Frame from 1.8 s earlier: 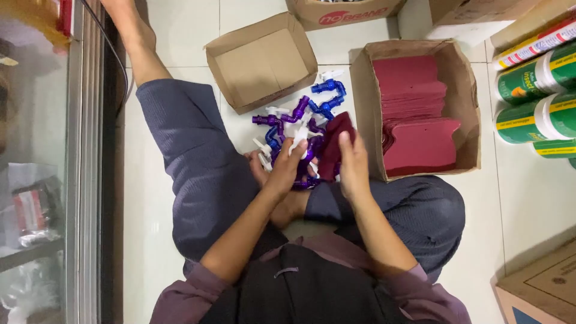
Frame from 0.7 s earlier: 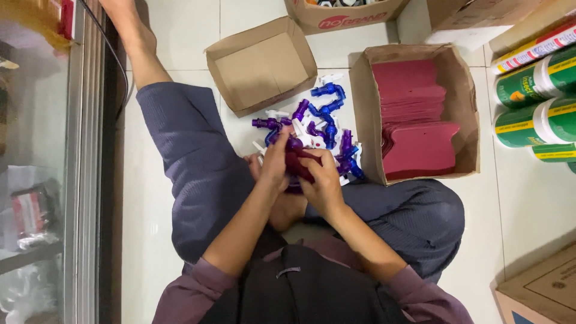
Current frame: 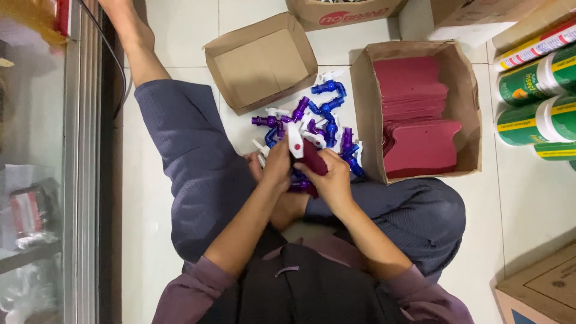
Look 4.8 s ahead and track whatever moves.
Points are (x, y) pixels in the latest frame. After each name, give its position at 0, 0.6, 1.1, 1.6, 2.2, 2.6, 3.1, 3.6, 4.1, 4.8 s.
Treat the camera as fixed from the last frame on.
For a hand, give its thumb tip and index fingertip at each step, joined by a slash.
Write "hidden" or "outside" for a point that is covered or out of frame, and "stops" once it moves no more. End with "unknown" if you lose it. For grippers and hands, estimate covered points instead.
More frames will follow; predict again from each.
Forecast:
maroon cloth: (312, 160) (337, 145) (338, 150) (332, 153) (311, 130) (301, 149) (318, 154) (308, 140) (314, 150) (308, 154)
purple plastic tap: (299, 146) (268, 95) (246, 70) stops
purple plastic tap: (267, 121) (267, 121) (267, 121) (271, 120) (301, 140) (274, 129) (304, 149) (298, 156) (294, 153) (291, 143)
left hand: (291, 131)/(305, 143) (275, 99)/(270, 98) (274, 112)/(270, 109) (261, 126)/(262, 114) (307, 145)/(304, 129) (279, 135)/(280, 121) (298, 142)/(299, 140) (283, 137)/(292, 135) (288, 135)/(293, 139) (282, 134)/(284, 138)
right hand: (296, 166)/(308, 164) (348, 127)/(337, 130) (349, 130)/(338, 134) (344, 135)/(333, 138) (319, 129)/(313, 114) (309, 153)/(307, 148) (303, 145)/(312, 140) (306, 146)/(303, 131) (303, 148)/(307, 134) (298, 154)/(304, 139)

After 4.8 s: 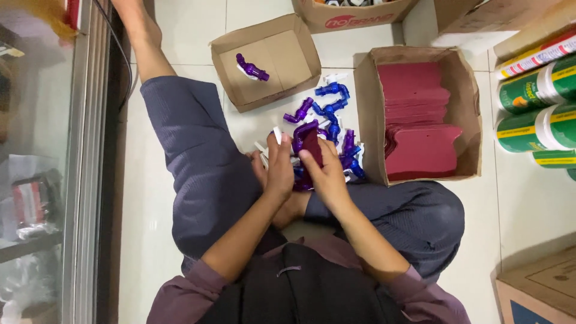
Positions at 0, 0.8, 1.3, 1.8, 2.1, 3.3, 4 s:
maroon cloth: (311, 153) (329, 174) (340, 161) (333, 160) (314, 133) (321, 148) (326, 145)
purple plastic tap: (298, 139) (267, 90) (249, 90) stops
blue plastic tap: (273, 139) (273, 139) (281, 134) (290, 130) (301, 136) (296, 140) (315, 161)
left hand: (287, 132)/(288, 137) (251, 88)/(257, 94) (274, 131)/(266, 134) (289, 129)/(277, 125) (305, 134)/(304, 133) (308, 141)/(312, 149) (309, 139)/(317, 163)
right hand: (301, 153)/(308, 138) (331, 148)/(323, 157) (343, 149)/(335, 142) (339, 150)/(342, 143) (315, 140)/(314, 131) (308, 156)/(324, 145) (328, 143)/(321, 137)

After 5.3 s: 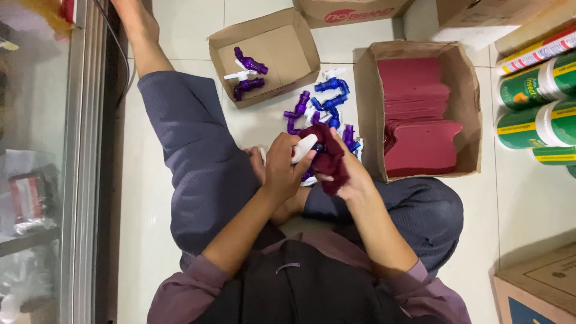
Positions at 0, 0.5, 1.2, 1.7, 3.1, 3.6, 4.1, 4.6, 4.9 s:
maroon cloth: (328, 157) (309, 151) (340, 155) (330, 157) (328, 154) (312, 159) (313, 160) (313, 158) (333, 163)
blue plastic tap: (311, 147) (305, 127) (276, 76) stops
purple plastic tap: (300, 106) (300, 106) (300, 106) (294, 105) (312, 166) (294, 147) (297, 149) (303, 158) (304, 142)
left hand: (315, 149)/(303, 145) (285, 128)/(293, 130) (279, 88)/(280, 91) (289, 120)/(285, 116) (303, 153)/(306, 147) (286, 140)/(275, 135) (287, 139)/(283, 140) (301, 160)/(297, 155) (293, 146)/(289, 148)
right hand: (329, 124)/(313, 141) (297, 153)/(306, 150) (344, 143)/(343, 151) (342, 143)/(333, 147) (323, 155)/(319, 141) (308, 155)/(313, 153) (304, 158)/(309, 157) (310, 147)/(313, 154) (333, 135)/(323, 149)

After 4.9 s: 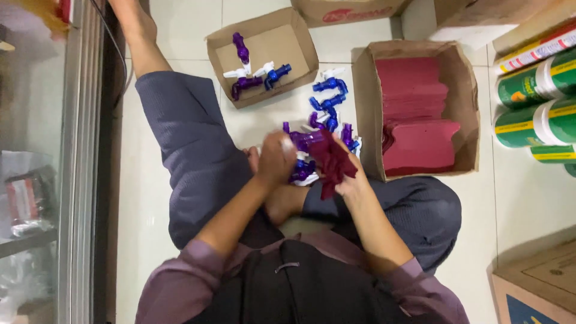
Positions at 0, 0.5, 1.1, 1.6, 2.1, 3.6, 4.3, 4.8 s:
maroon cloth: (332, 161) (333, 153) (341, 138) (322, 174) (312, 154) (310, 148) (327, 166) (325, 137)
purple plastic tap: (303, 140) (258, 40) stops
purple plastic tap: (287, 129) (296, 138) (302, 130) (303, 142) (303, 139) (300, 157) (271, 36) (271, 36)
left hand: (292, 145)/(289, 146) (286, 123)/(280, 127) (293, 124)/(285, 117) (304, 137)/(301, 128) (293, 134)/(303, 134) (297, 145)/(305, 164) (281, 107)/(276, 104) (273, 151)/(273, 149)
right hand: (333, 133)/(323, 147) (344, 146)/(341, 146) (334, 133)/(349, 119) (307, 134)/(301, 148) (304, 156)/(311, 149) (325, 140)/(309, 130) (330, 147)/(329, 155) (323, 141)/(328, 128)

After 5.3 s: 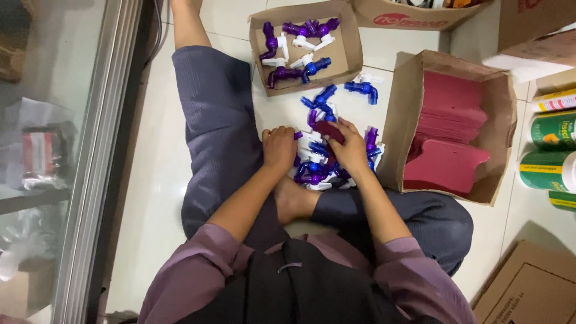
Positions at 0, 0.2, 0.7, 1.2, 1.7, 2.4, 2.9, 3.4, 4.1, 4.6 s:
maroon cloth: (329, 133) (355, 139) (386, 149) (312, 136) (334, 154) (327, 158) (330, 154) (359, 167) stops
purple plastic tap: (295, 137) (298, 137) (294, 137) (307, 137) (326, 133) (323, 153) (328, 178) (311, 58) (273, 41) (273, 41)
small shallow cardboard box: (306, 46) (306, 46) (306, 46) (306, 46) (306, 46) (306, 46) (306, 46) (306, 46) (284, 41) (286, 43)
left hand: (294, 140)/(292, 135) (297, 138)/(295, 130) (294, 133)/(292, 125) (310, 132)/(304, 124) (316, 132)/(298, 122) (310, 146)/(279, 143) (326, 162)/(315, 154) (315, 67)/(305, 68) (270, 83)/(257, 83) (336, 130)/(338, 126)
right hand: (327, 138)/(330, 122) (347, 142)/(354, 133) (387, 150)/(391, 157) (318, 141)/(315, 131) (323, 151)/(337, 137) (338, 144)/(326, 138) (323, 146)/(325, 155) (366, 138)/(361, 150) (366, 149)/(363, 155) (370, 145)/(362, 155)

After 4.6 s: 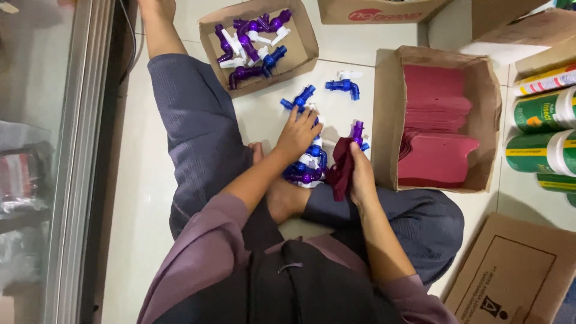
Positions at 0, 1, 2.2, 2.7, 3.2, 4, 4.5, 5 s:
maroon cloth: (341, 167) (297, 151) (321, 154) (302, 195) (297, 180) (340, 161) (341, 157) (322, 152)
blue plastic tap: (313, 124) (274, 134) (280, 145) (283, 164) (283, 145) (273, 69) (273, 59) (273, 59)
purple plastic tap: (294, 125) (294, 125) (294, 125) (294, 125) (294, 125) (294, 125) (291, 125) (307, 154)
left hand: (318, 130)/(320, 125) (274, 130)/(273, 128) (264, 142)/(276, 144) (289, 162)/(277, 148) (269, 136)/(274, 132) (265, 63)/(266, 69) (279, 136)/(280, 132) (299, 157)/(301, 165)
right hand: (351, 142)/(344, 153) (302, 159)/(299, 143) (308, 156)/(318, 142) (287, 179)/(287, 159) (292, 191)/(284, 180) (335, 161)/(339, 140) (337, 155)/(340, 146) (331, 142)/(319, 127)

